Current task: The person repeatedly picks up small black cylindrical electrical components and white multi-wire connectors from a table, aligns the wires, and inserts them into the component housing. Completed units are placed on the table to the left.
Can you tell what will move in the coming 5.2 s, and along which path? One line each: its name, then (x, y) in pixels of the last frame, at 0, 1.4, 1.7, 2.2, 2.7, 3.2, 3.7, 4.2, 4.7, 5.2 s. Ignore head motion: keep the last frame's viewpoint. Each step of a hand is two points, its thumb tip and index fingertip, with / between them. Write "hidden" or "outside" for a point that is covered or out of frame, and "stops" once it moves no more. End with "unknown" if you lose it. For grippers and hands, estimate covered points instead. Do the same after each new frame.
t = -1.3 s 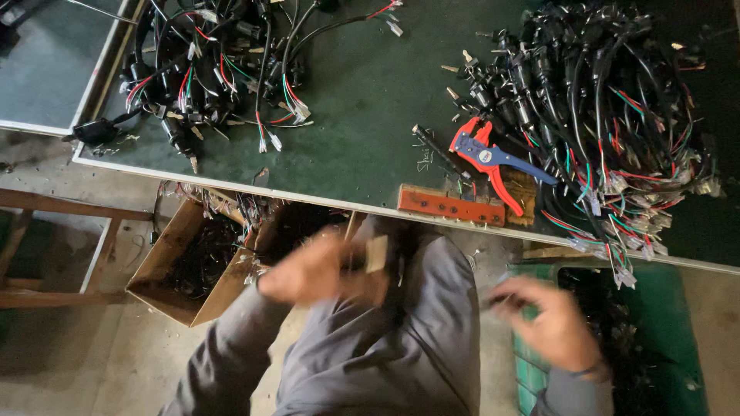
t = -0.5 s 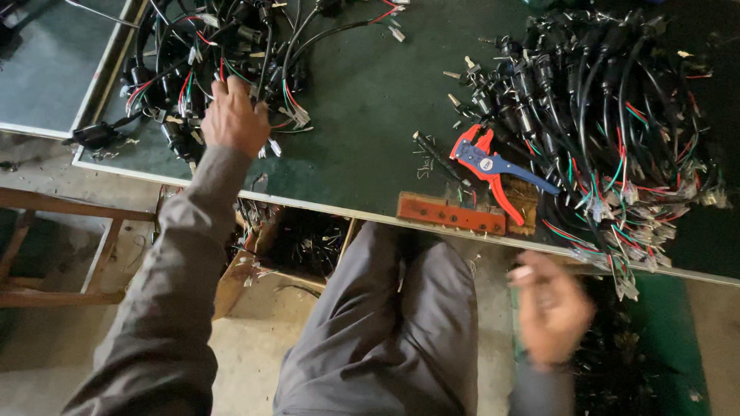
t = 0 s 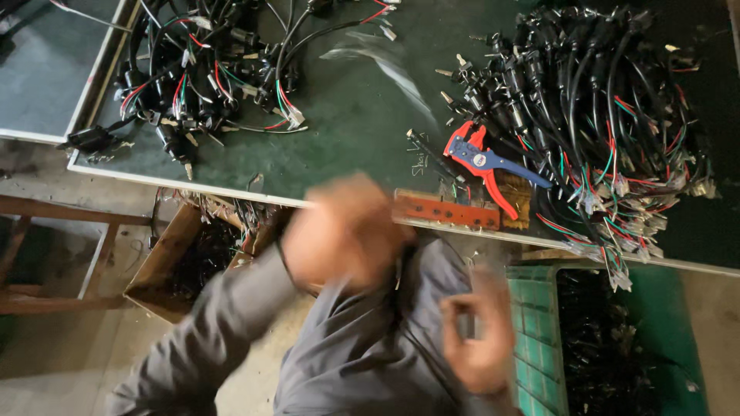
black ignition switch with cable: (358, 220) (389, 311) (406, 384) (412, 309) (397, 308) (400, 277) (415, 253) (416, 245) (422, 248) (424, 251)
left hand: (390, 247)/(378, 231) (390, 326)/(381, 304) (388, 400)/(393, 373) (433, 298)/(433, 285) (420, 297)/(415, 297) (420, 262)/(421, 264) (435, 238)/(436, 239) (436, 231)/(436, 231) (447, 233)/(447, 247) (448, 233)/(447, 248)
right hand: (445, 301)/(468, 285) (543, 293)/(511, 282) (535, 292)/(512, 278) (436, 306)/(428, 317) (426, 310)/(424, 302) (450, 253)/(456, 259) (453, 237)/(459, 243) (453, 235)/(456, 237) (467, 230)/(474, 227) (464, 238)/(470, 242)

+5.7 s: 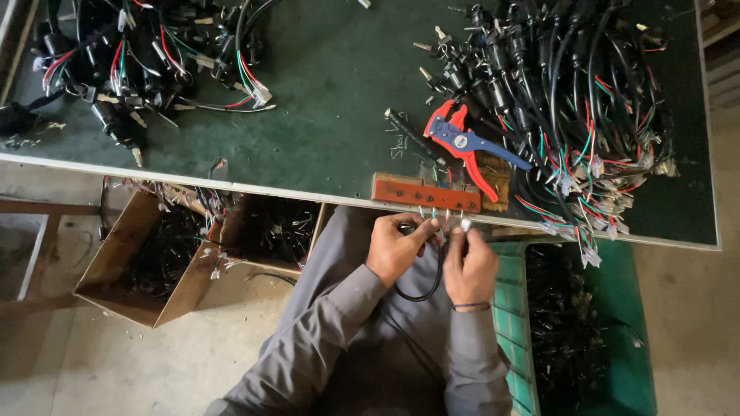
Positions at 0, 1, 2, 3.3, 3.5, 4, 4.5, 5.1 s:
black ignition switch with cable: (413, 243) (412, 241) (416, 249) (430, 284) (432, 286) (435, 294) (420, 291) (411, 284)
pair of keys on ring: hidden hidden hidden (456, 284) (458, 287) (462, 297) (450, 294) (580, 326)
left hand: (435, 220)/(433, 237) (434, 218)/(431, 233) (430, 218)/(426, 226) (442, 306)/(446, 277) (445, 309)/(449, 280) (452, 321)/(456, 288) (442, 314)/(443, 283) (422, 303)/(432, 275)
right hand: (458, 225)/(454, 231) (461, 219)/(451, 230) (435, 230)/(426, 235) (456, 295)/(456, 281) (458, 296)/(459, 278) (472, 291)/(466, 283) (458, 298)/(463, 284) (590, 333)/(611, 320)

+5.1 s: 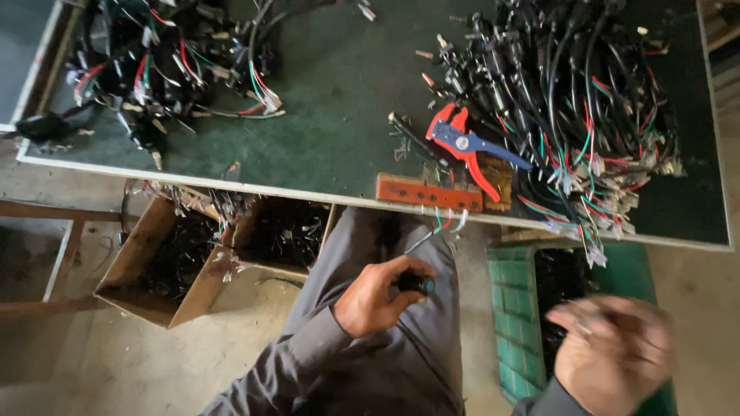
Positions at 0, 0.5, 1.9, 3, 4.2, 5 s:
black ignition switch with cable: (412, 281) (422, 285) (426, 303) (295, 202) hidden hidden
black ignition switch with cable: (252, 35) (252, 35) (252, 35) (252, 35) (378, 170) (408, 339)
pair of keys on ring: (578, 318) (459, 294) (451, 302) hidden hidden hidden
left hand: (422, 299)/(432, 271) (428, 304)/(440, 275) (428, 317)/(439, 288) (292, 236)/(291, 196) (370, 203)/(380, 190) (404, 345)/(406, 320)
right hand: (588, 325)/(609, 311) (473, 290)/(478, 283) (452, 295)/(456, 290) (543, 233)/(543, 219) (470, 284)/(496, 254) (541, 307)/(513, 300)

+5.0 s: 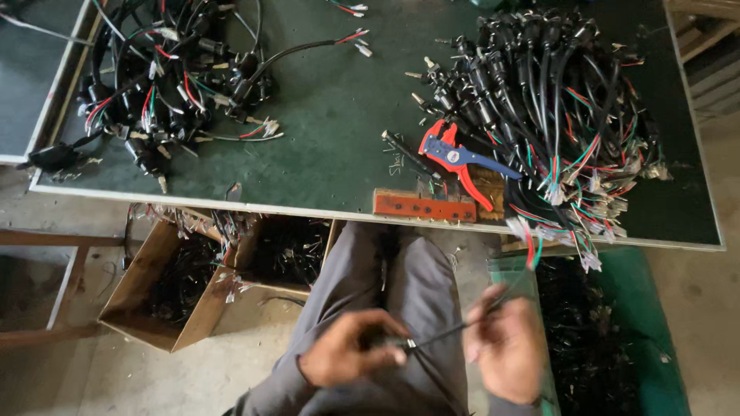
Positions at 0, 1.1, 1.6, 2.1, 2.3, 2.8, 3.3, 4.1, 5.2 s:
black ignition switch with cable: (399, 342) (382, 309) (385, 299) (392, 269) (396, 254) (395, 243) (396, 236) (404, 245) (403, 241)
left hand: (397, 350)/(399, 327) (411, 306)/(413, 290) (412, 293)/(413, 288) (414, 255)/(413, 256) (415, 238)/(416, 239) (412, 227)/(412, 231) (414, 221)/(416, 228) (424, 228)/(425, 239) (421, 226)/(418, 236)
right hand: (527, 307)/(500, 302) (446, 293)/(444, 277) (429, 302)/(423, 295) (443, 252)/(446, 259) (438, 237)/(446, 245) (432, 228)/(438, 236) (444, 229)/(443, 227) (440, 233)/(447, 236) (431, 241)/(426, 248)

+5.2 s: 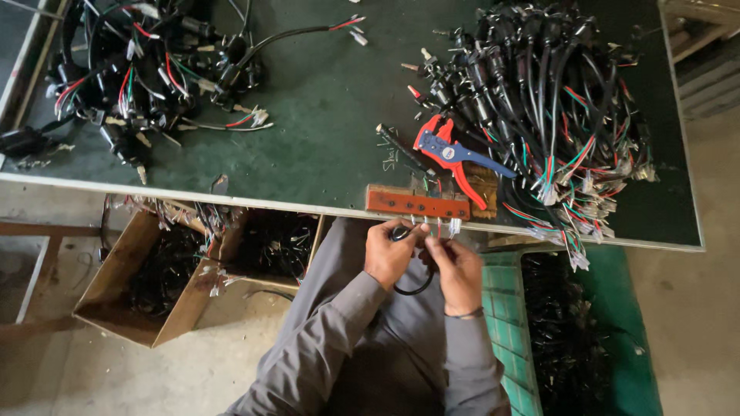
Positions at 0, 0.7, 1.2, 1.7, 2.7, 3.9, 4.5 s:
black ignition switch with cable: (406, 243) (423, 283) (427, 287) (445, 290) (446, 329) (430, 301) (417, 316)
pair of keys on ring: hidden (448, 282) (459, 291) (499, 290) (496, 370) (464, 310) hidden
left hand: (424, 226)/(420, 236) (432, 311)/(436, 273) (437, 309)/(438, 283) (461, 310)/(462, 285) (455, 335)/(468, 315) (435, 319)/(449, 290) (439, 322)/(419, 284)
right hand: (433, 242)/(427, 248) (455, 260)/(438, 260) (449, 296)/(448, 282) (512, 296)/(494, 288) (517, 368)/(502, 364) (463, 310)/(464, 303) (460, 360)/(452, 340)

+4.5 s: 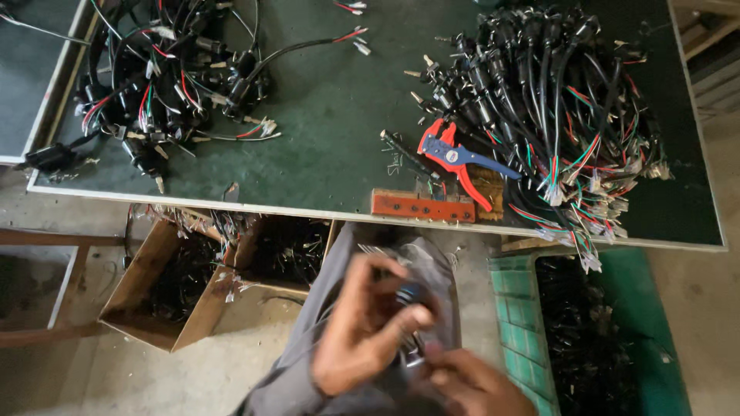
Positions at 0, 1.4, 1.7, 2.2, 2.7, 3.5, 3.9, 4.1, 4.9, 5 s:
black ignition switch with cable: (251, 77) (341, 212) (401, 338) (405, 289) (396, 289) (396, 298) (393, 293) (390, 286) (389, 242) (390, 243)
left hand: (419, 315)/(400, 278) (341, 183)/(348, 195) (399, 342)/(383, 316) (434, 296)/(429, 280) (419, 296)/(426, 281) (427, 305)/(428, 293) (424, 294)/(421, 292) (418, 277)/(420, 276) (407, 228)/(409, 227) (407, 227)/(408, 227)
right hand: (455, 360)/(449, 341) (462, 296)/(453, 274) (551, 281)/(518, 273) (431, 298)/(419, 286) (448, 295)/(448, 289) (444, 311)/(434, 301) (427, 305)/(425, 299) (434, 283)/(429, 282) (429, 228)/(437, 235) (429, 228)/(437, 235)

